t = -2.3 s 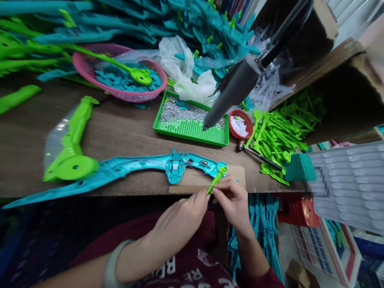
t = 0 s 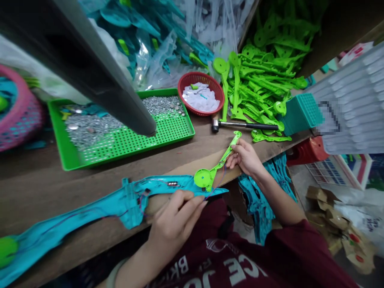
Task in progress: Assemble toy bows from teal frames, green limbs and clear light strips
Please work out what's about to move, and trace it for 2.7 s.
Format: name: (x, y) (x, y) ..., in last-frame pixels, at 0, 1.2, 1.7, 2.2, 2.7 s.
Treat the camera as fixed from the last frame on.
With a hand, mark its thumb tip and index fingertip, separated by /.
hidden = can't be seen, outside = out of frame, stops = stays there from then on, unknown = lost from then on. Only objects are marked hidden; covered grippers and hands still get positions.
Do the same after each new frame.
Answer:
left hand: (200, 202)/(204, 200) (190, 189)/(190, 199) (190, 188)/(191, 193) (190, 190)/(188, 197) (186, 179)/(184, 188)
right hand: (229, 147)/(233, 145) (215, 169)/(216, 172) (209, 171)/(214, 171) (210, 169)/(213, 168) (206, 178)/(205, 179)

